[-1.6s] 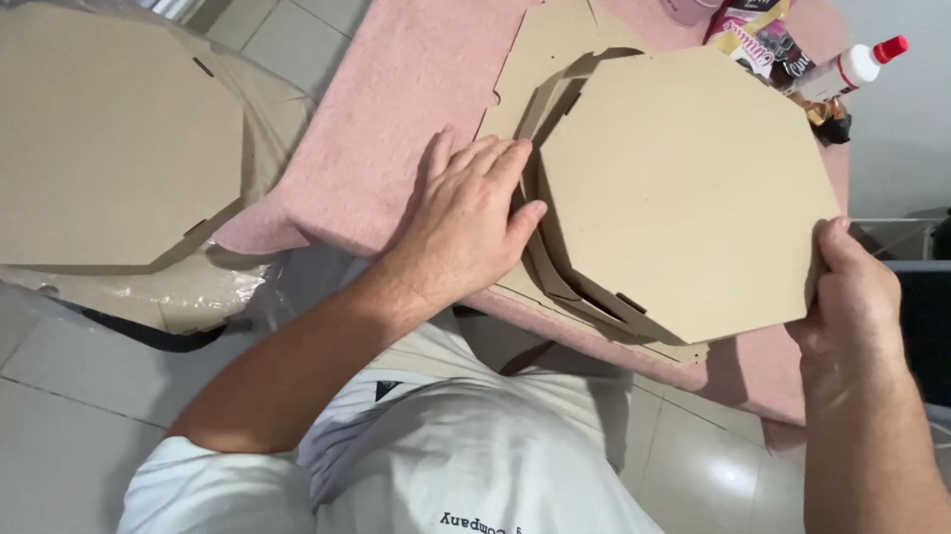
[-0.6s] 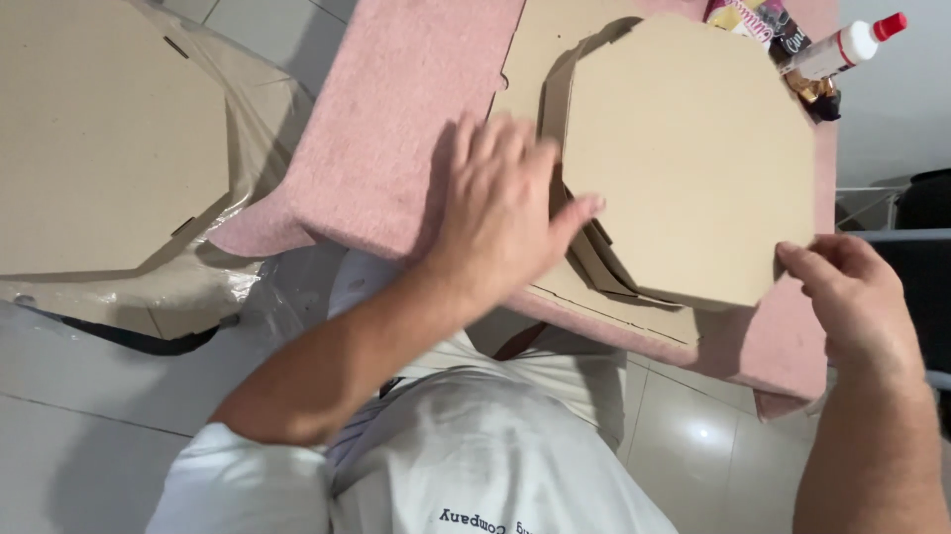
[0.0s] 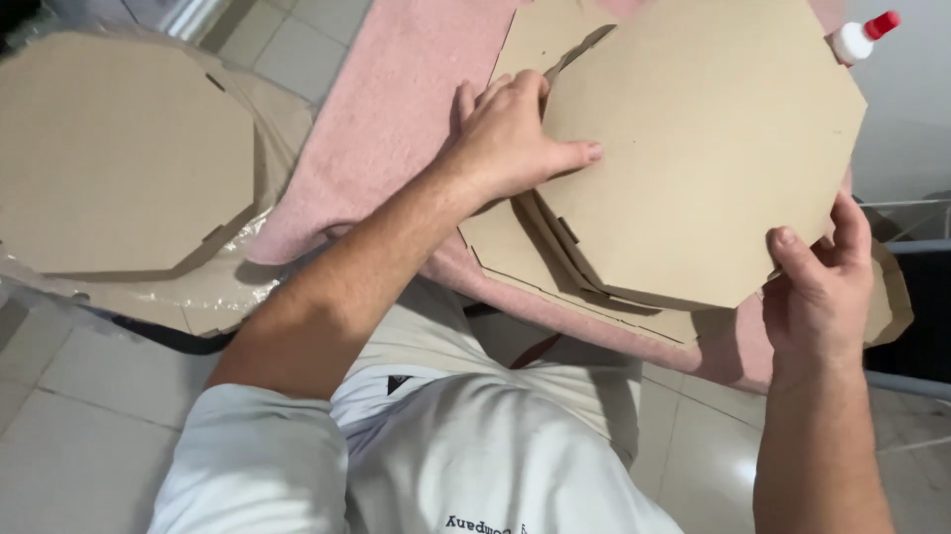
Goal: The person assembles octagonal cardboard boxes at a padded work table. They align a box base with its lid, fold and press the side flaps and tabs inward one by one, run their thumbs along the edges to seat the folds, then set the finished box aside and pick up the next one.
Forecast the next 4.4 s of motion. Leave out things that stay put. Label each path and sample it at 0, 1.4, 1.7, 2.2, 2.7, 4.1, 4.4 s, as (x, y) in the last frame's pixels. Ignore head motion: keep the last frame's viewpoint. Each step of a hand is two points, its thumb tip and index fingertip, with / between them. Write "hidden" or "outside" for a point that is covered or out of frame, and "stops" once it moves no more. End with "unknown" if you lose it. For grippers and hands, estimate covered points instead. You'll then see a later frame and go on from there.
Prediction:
octagonal cardboard box base: (701, 148) (702, 414) (692, 421) (672, 395) (730, 429) (747, 467) (755, 470)
octagonal cardboard box lid: (557, 255) (734, 327) (749, 326) (724, 331) (799, 374) (840, 434) (856, 439)
left hand: (602, 149)/(551, 107) (609, 387)/(588, 304) (608, 408)/(599, 314) (585, 398)/(590, 341) (662, 407)/(648, 356) (697, 452)/(730, 390) (747, 425)/(781, 386)
right hand: (779, 235)/(826, 189) (766, 449)/(820, 444) (760, 447)/(798, 438) (759, 424)/(758, 407) (798, 424)/(869, 400) (836, 510)/(830, 455) (827, 503)/(834, 456)

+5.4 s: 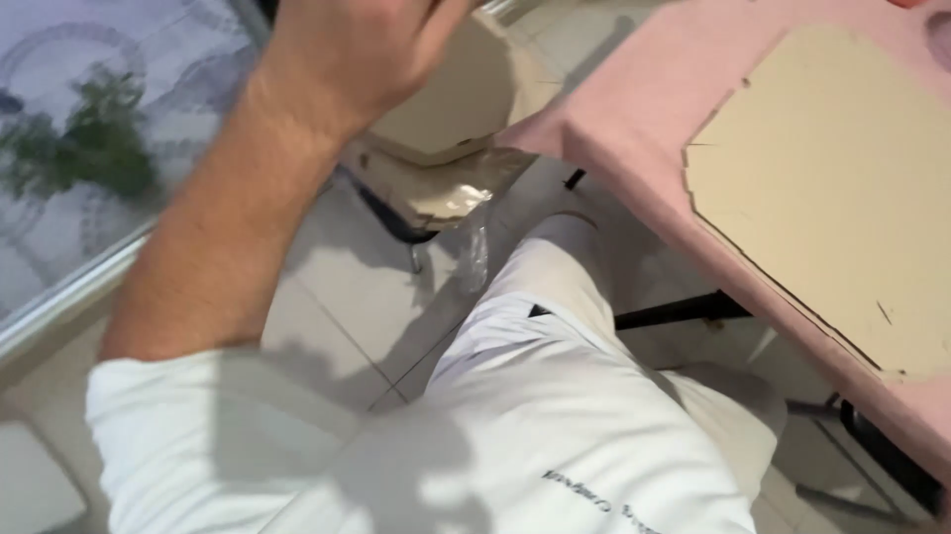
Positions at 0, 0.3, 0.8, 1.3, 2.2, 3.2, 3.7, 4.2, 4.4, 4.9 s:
octagonal cardboard box lid: (446, 22) (394, 60) (444, 50) stops
die-cut cardboard box blank: (840, 193) (840, 193) (840, 193) (840, 193) (773, 217) (793, 210) (797, 199) (818, 190) (793, 165) (766, 151)
left hand: (493, 52)/(495, 14) (396, 158)/(388, 128) (648, 300)/(692, 239) (672, 295)/(688, 236) (643, 305)/(702, 267) (764, 355)/(787, 265) (723, 335)/(764, 246) (817, 312)/(763, 303) (705, 240)/(697, 240) (716, 260)/(700, 255)
right hand: (895, 373)/(899, 341) (853, 405)/(871, 396) (711, 383)/(772, 288) (771, 397)/(845, 346) (810, 342)/(805, 337) (769, 351)/(830, 362) (779, 345)/(832, 352) (886, 403)/(898, 366) (799, 350)/(791, 322) (764, 293)/(789, 298)

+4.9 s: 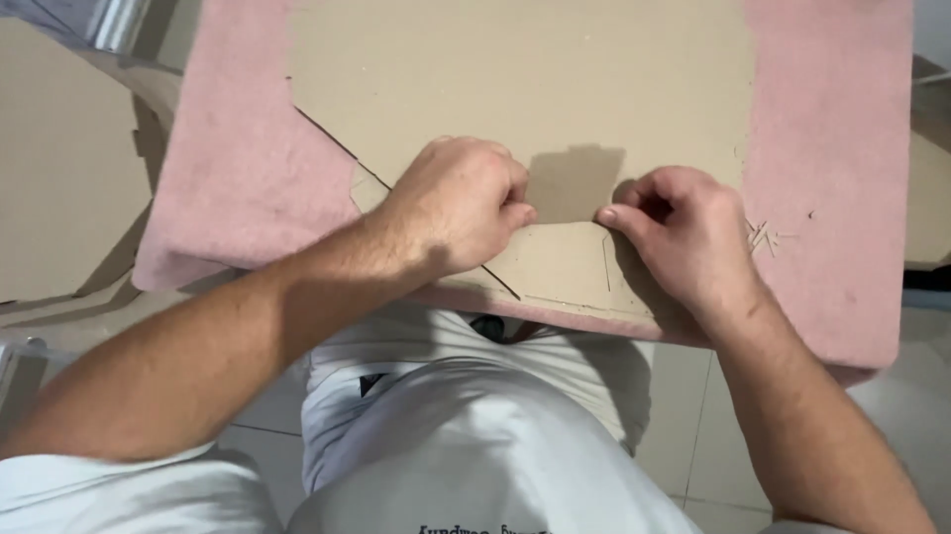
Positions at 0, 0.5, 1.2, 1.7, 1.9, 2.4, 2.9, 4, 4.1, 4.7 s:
die-cut cardboard box blank: (520, 67) (525, 62) (518, 81) (508, 81) (551, 86) (550, 89) (568, 85) (517, 95) (508, 86) (505, 89)
left hand: (529, 212)/(514, 212) (569, 222)/(506, 113) (538, 240)/(509, 180) (560, 224)/(538, 231) (600, 227)/(562, 230) (504, 229)/(504, 226) (514, 252)/(477, 160) (453, 289)/(448, 244) (508, 257)/(481, 232) (513, 247)/(483, 146)
right hand: (596, 211)/(620, 203) (562, 218)/(616, 187) (574, 231)/(600, 197) (676, 213)/(659, 157) (698, 157)/(661, 134) (558, 226)/(562, 220) (623, 251)/(666, 211) (554, 286)/(546, 233) (565, 240)/(564, 219) (558, 238)/(591, 175)

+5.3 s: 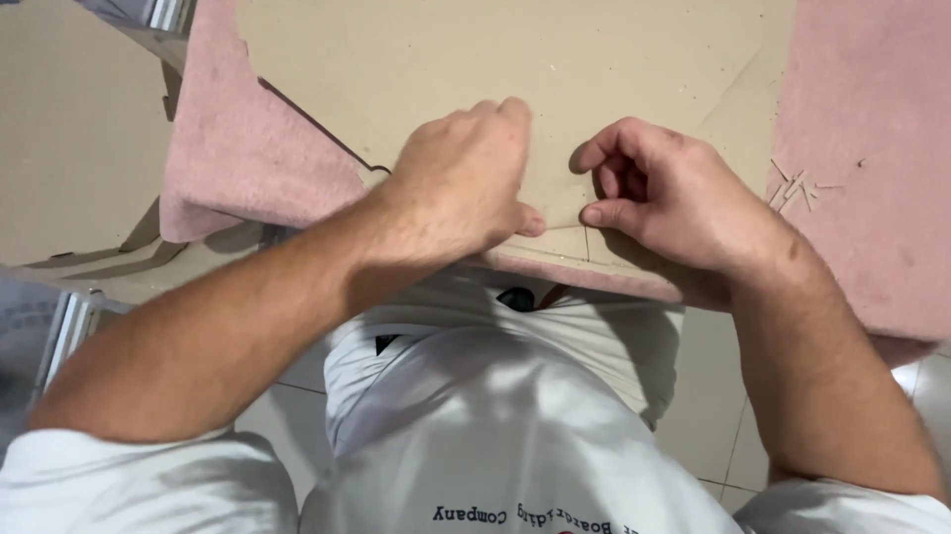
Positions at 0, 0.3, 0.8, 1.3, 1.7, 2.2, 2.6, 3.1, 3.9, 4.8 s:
die-cut cardboard box blank: (513, 52) (514, 45) (523, 45) (563, 42) (564, 35) (543, 41) (542, 69) (526, 62) (516, 49) (540, 54)
left hand: (551, 233)/(512, 161) (599, 220)/(571, 126) (487, 299)/(456, 267) (476, 224)/(493, 216) (513, 210)/(468, 152) (653, 226)/(618, 131) (546, 220)/(527, 233) (526, 213)/(501, 210) (528, 214)/(501, 237) (544, 306)/(486, 271)
right hand: (583, 213)/(579, 175) (618, 158)/(621, 124) (648, 156)/(662, 146) (620, 197)/(605, 200) (615, 201)/(659, 182) (693, 173)/(703, 121) (675, 214)/(665, 197) (586, 214)/(591, 190) (566, 226)/(591, 226) (693, 140)/(682, 134)

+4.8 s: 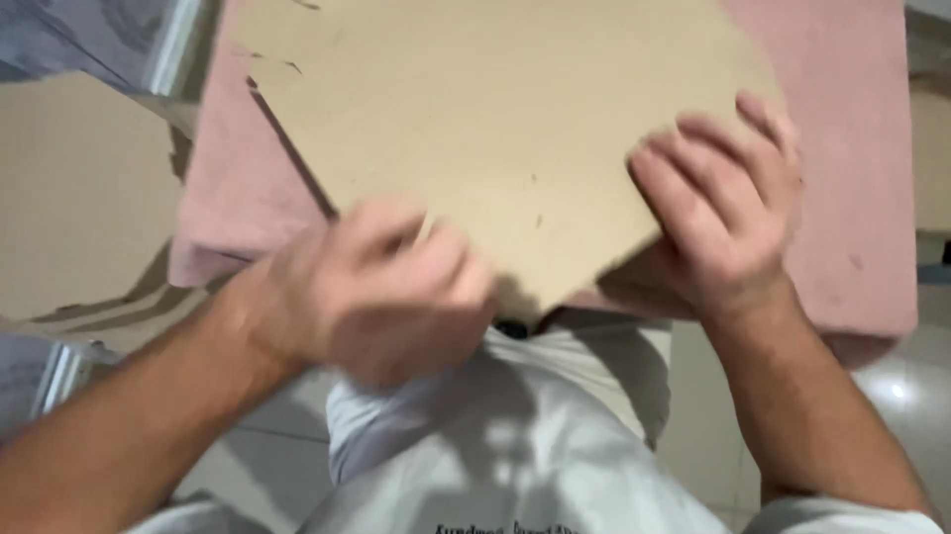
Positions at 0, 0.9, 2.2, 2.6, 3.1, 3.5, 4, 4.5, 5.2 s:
die-cut cardboard box blank: (505, 89) (537, 91) (492, 99) (479, 80) (488, 73) (487, 87) (473, 85) (522, 111) (535, 101)
left hand: (518, 314)/(464, 283) (484, 230)/(445, 224) (521, 263)/(505, 213) (498, 212)/(467, 195) (505, 236)/(469, 118) (515, 247)/(484, 201) (560, 260)/(529, 168) (407, 310)/(412, 271) (419, 217)/(449, 207)
right hand: (648, 160)/(638, 155) (596, 216)/(630, 207) (545, 250)/(546, 226) (549, 227)/(582, 218) (552, 215)/(570, 158) (520, 244)/(549, 214) (607, 200)/(621, 168) (516, 265)/(526, 258) (499, 236)/(515, 235)

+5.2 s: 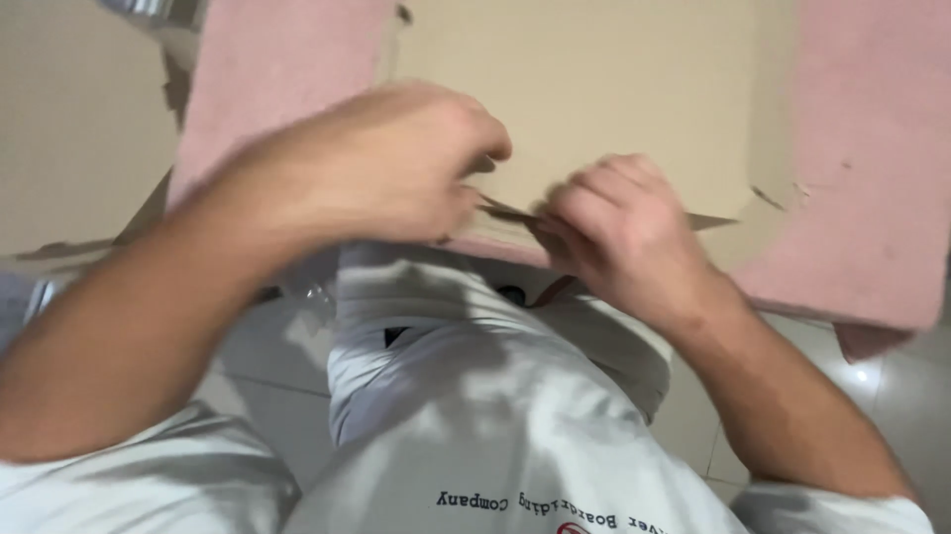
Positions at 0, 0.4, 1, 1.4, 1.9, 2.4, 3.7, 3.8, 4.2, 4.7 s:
die-cut cardboard box blank: (587, 67) (593, 95) (566, 60) (536, 47) (532, 41) (551, 37) (563, 48) (593, 84) (545, 74) (551, 69)
left hand: (451, 190)/(480, 179) (479, 225)/(477, 224) (498, 205)/(506, 208) (484, 204)/(522, 182) (550, 273)/(509, 210) (543, 199)/(531, 194) (540, 192)/(552, 216) (518, 220)/(523, 217) (539, 226)/(508, 242) (510, 256)/(475, 218)
right hand: (535, 214)/(553, 214) (587, 272)/(600, 235) (629, 238)/(628, 236) (632, 214)/(651, 224) (620, 192)/(634, 203) (607, 189)/(612, 204) (754, 208)/(909, 144) (796, 183)/(924, 152) (607, 239)/(610, 226) (606, 221)/(589, 216)

